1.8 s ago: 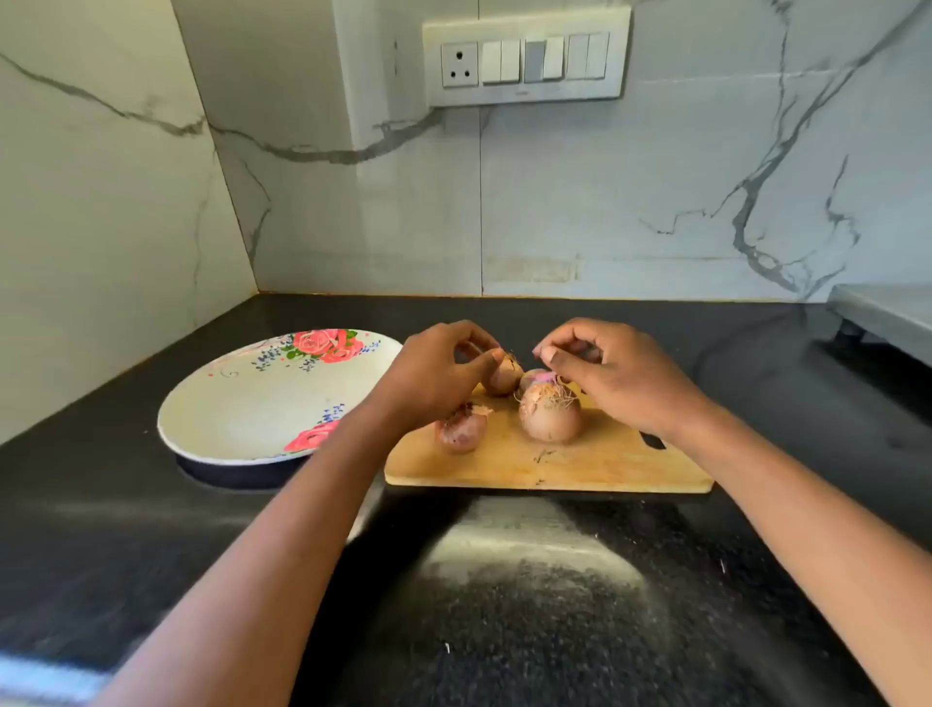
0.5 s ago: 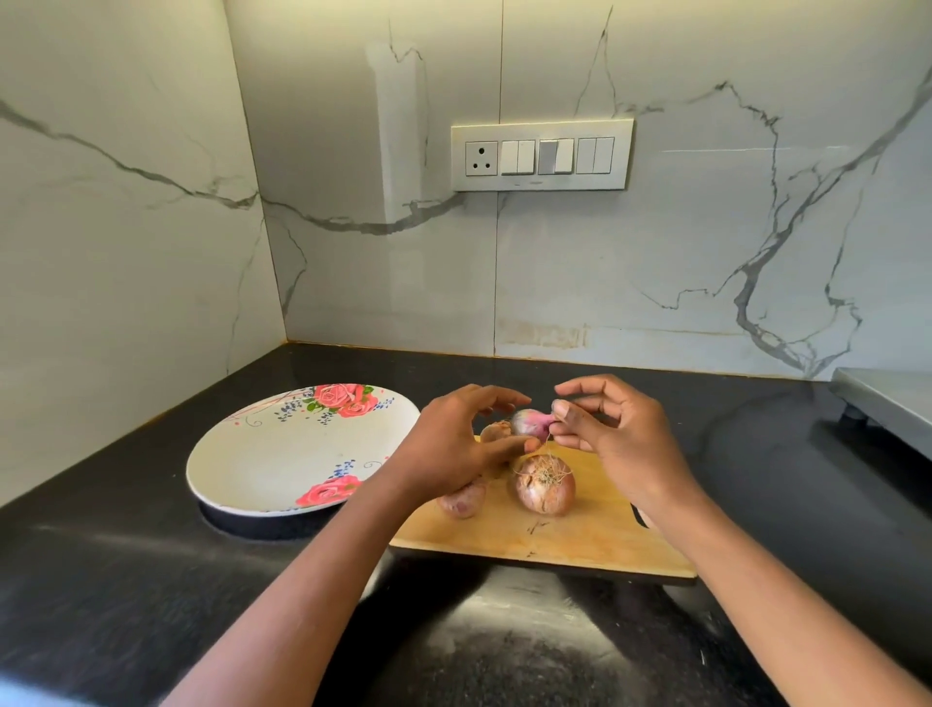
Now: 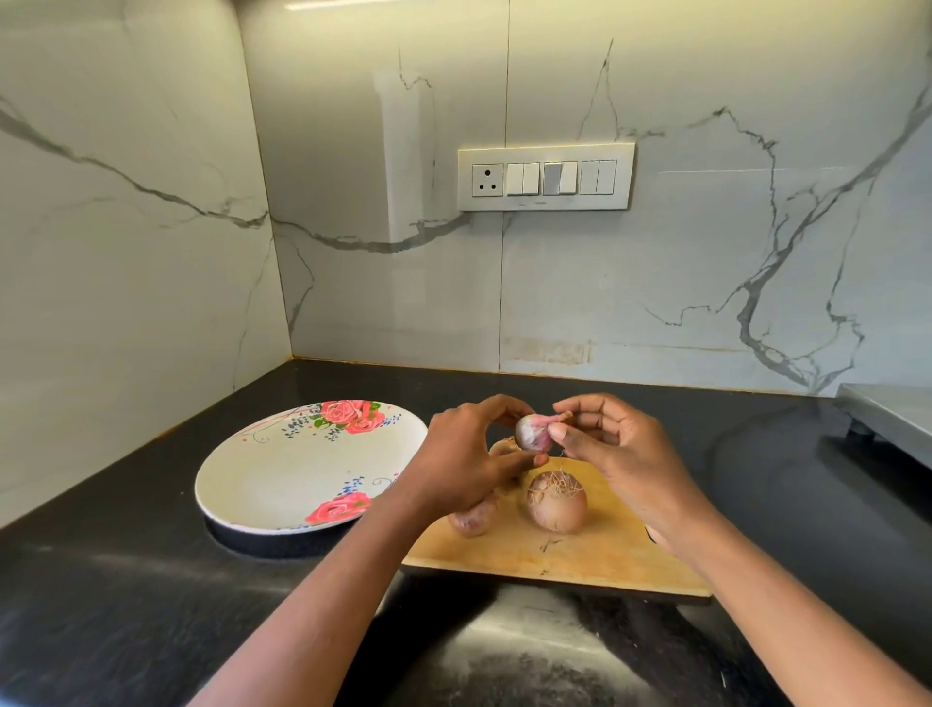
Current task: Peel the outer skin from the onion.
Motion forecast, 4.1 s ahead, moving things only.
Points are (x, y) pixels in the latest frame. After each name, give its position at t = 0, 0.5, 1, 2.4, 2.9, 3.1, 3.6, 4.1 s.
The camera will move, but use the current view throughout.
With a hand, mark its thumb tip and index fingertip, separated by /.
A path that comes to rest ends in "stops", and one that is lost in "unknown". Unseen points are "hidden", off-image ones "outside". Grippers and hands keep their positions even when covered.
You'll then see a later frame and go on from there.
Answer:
small purple onion: (534, 433) (535, 429) (537, 410) (540, 410) (558, 415) (559, 412) (515, 427) (527, 434)
left hand: (544, 454)/(533, 412) (547, 446)/(537, 407) (542, 427)/(538, 389) (550, 420)/(540, 389) (568, 400)/(569, 386) (567, 404)/(562, 391) (528, 437)/(546, 414) (548, 439)/(556, 433)
right hand: (552, 430)/(554, 409) (560, 427)/(562, 405) (563, 419)/(561, 411) (589, 462)/(579, 430) (581, 426)/(581, 414) (589, 410)/(596, 403) (605, 407)/(613, 401) (601, 403)/(610, 395)

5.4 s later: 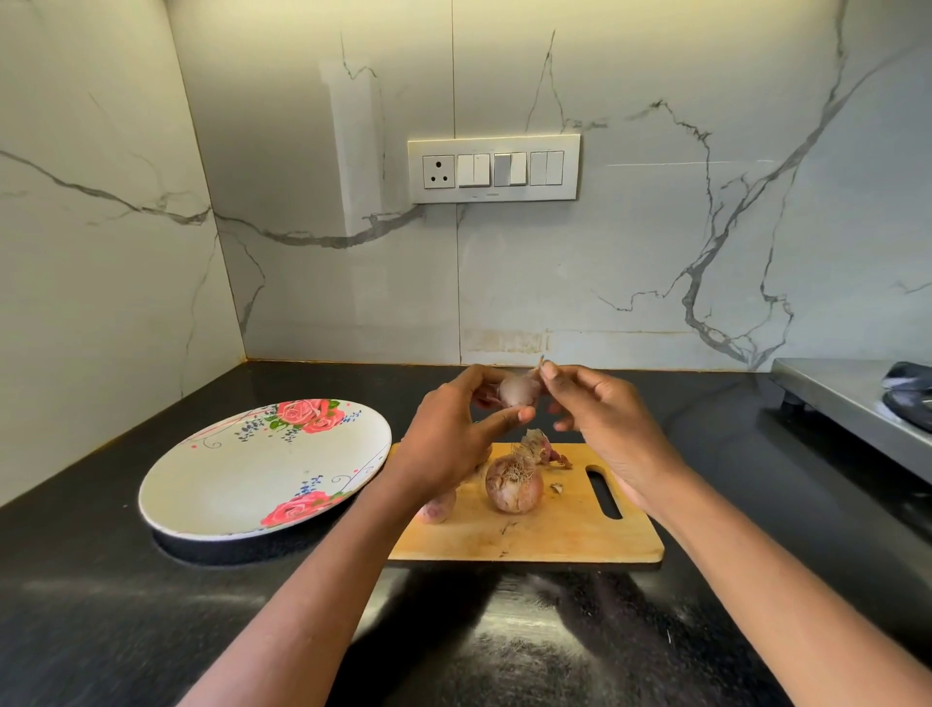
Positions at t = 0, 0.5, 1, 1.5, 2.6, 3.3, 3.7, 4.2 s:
small purple onion: (515, 389) (510, 387) (508, 395) (530, 400) (521, 406) (519, 398) (508, 404) (512, 410)
left hand: (529, 412)/(512, 380) (525, 410)/(508, 372) (522, 422)/(510, 374) (508, 405)/(507, 398) (536, 428)/(524, 387) (522, 417)/(524, 379) (512, 420)/(520, 391) (521, 428)/(511, 393)
right hand: (545, 371)/(532, 377) (547, 393)/(541, 399) (540, 391)/(533, 364) (558, 389)/(555, 387) (542, 389)/(536, 382) (548, 376)/(537, 382) (565, 380)/(555, 388) (532, 408)/(527, 396)

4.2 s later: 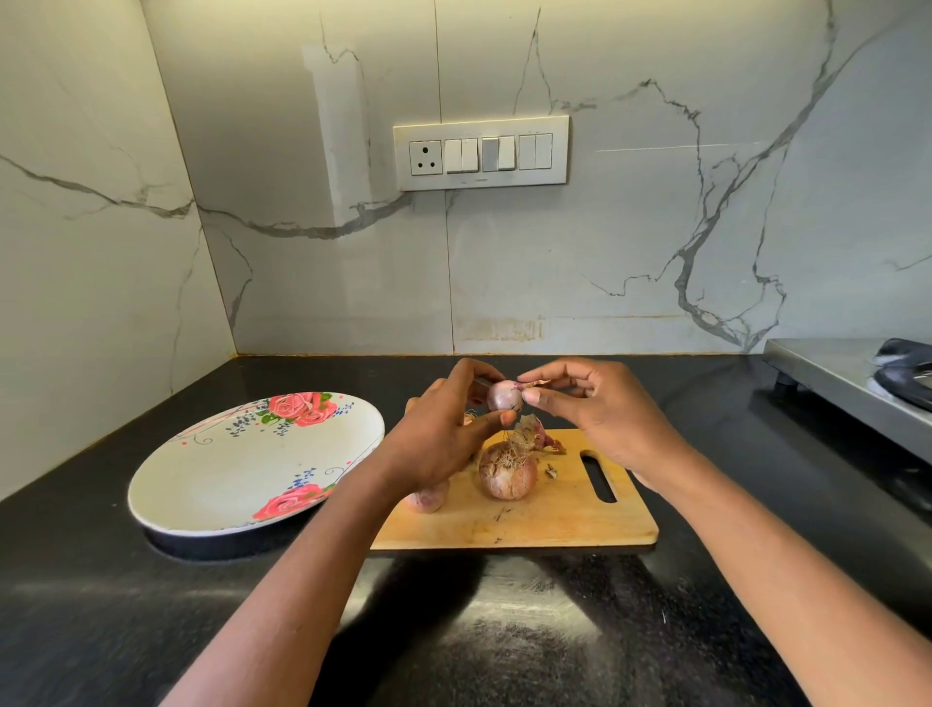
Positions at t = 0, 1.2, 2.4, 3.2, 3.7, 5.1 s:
left hand: (514, 414)/(503, 380) (502, 408)/(513, 366) (497, 415)/(503, 367) (507, 422)/(515, 373) (507, 420)/(509, 370) (501, 387)/(499, 356)
right hand: (524, 394)/(519, 382) (535, 370)/(529, 376) (517, 384)/(519, 370) (531, 379)/(532, 370) (553, 382)/(554, 377) (523, 383)/(517, 363)

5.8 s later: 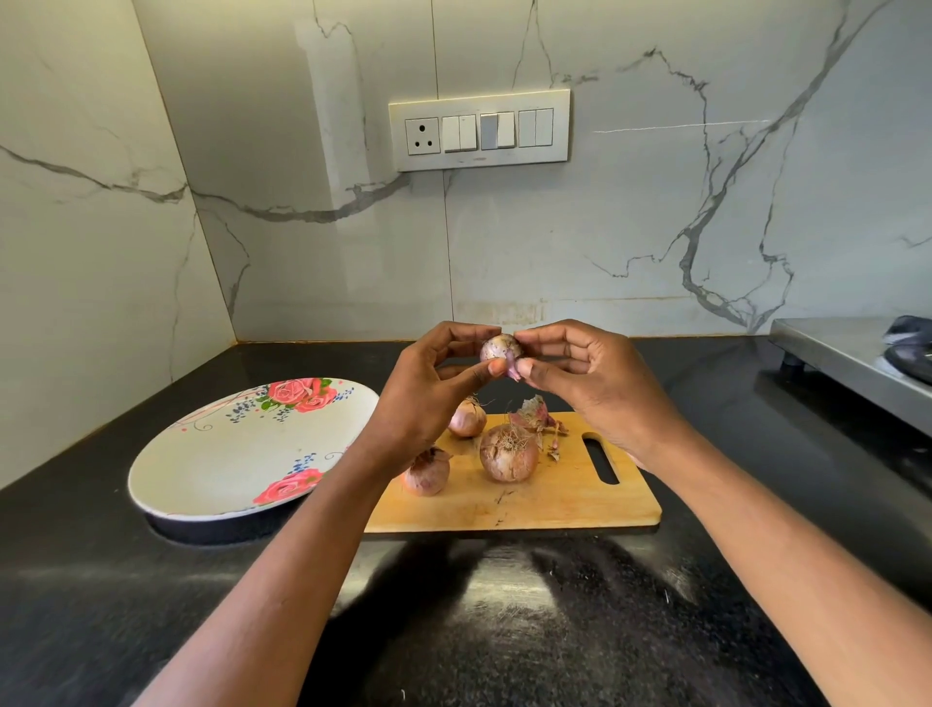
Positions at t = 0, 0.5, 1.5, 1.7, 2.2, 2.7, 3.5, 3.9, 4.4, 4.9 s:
right hand: (520, 370)/(517, 342) (520, 379)/(536, 364) (526, 359)/(521, 343) (529, 354)/(520, 342) (528, 360)/(537, 341) (527, 363)/(533, 339) (517, 362)/(528, 340) (514, 364)/(519, 344) (521, 351)/(530, 332) (539, 338)/(548, 319)

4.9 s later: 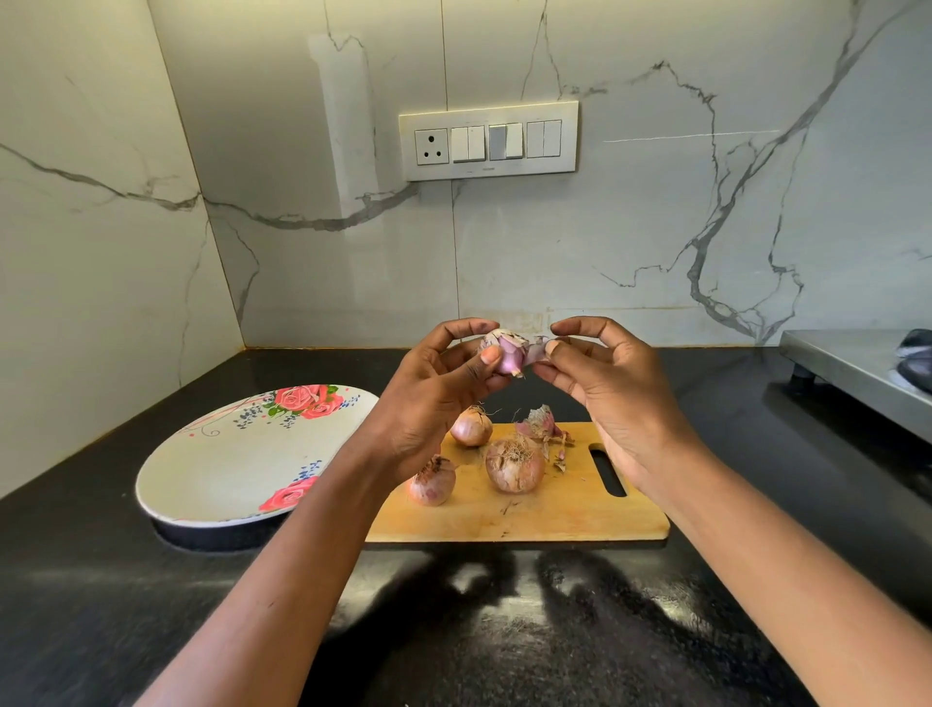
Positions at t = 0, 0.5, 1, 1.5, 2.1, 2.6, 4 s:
small purple onion: (504, 351) (499, 346) (497, 357) (503, 362) (492, 360) (505, 371) (503, 365)
left hand: (496, 357)/(500, 330) (488, 352)/(491, 327) (485, 354)/(492, 343) (491, 355)/(498, 353) (505, 364)/(483, 342) (507, 380)/(497, 350) (501, 375)/(503, 341)
right hand: (546, 349)/(556, 330) (545, 369)/(554, 356) (535, 375)/(523, 367) (522, 379)/(530, 376) (531, 434)/(529, 419) (525, 381)/(524, 347) (554, 382)/(537, 378)

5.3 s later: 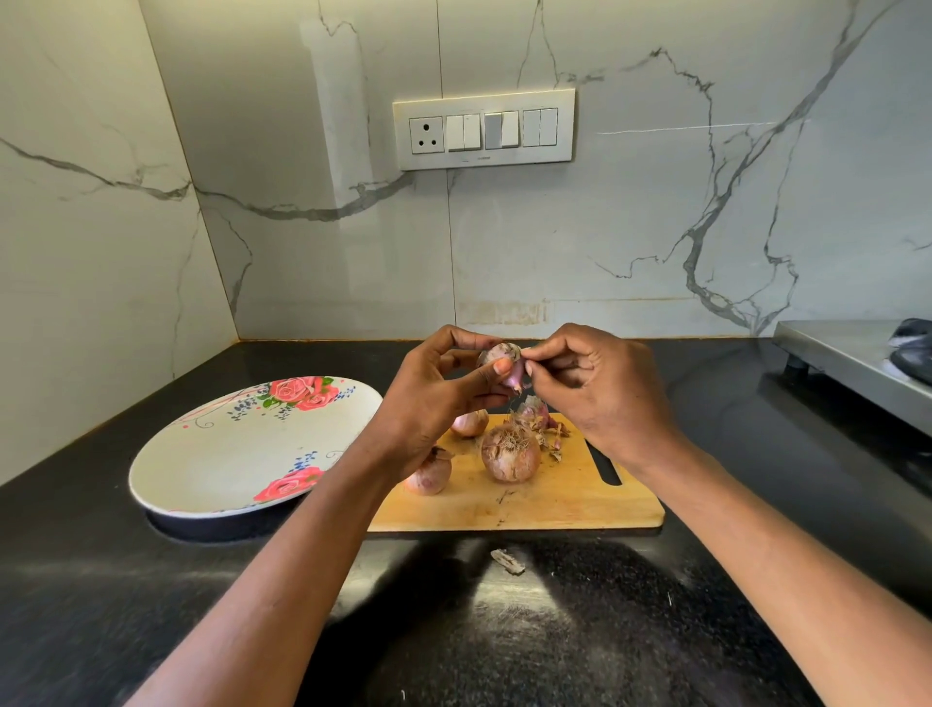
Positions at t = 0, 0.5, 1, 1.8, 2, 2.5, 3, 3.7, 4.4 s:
small purple onion: (504, 364) (505, 356) (493, 353) (493, 348) (498, 353) (508, 347) (513, 358) (514, 363) (506, 356)
left hand: (502, 365)/(498, 352) (495, 358)/(497, 337) (483, 347)/(497, 324) (484, 356)/(492, 320) (489, 358)/(499, 328) (506, 360)/(505, 326) (510, 370)/(501, 338) (502, 370)/(508, 339) (495, 363)/(497, 336)
right hand: (530, 369)/(525, 355) (546, 362)/(547, 346) (561, 399)/(526, 404) (546, 382)/(526, 373) (524, 374)/(519, 336) (534, 357)/(532, 346) (536, 358)/(529, 340) (536, 360)/(529, 348) (525, 369)/(530, 335)

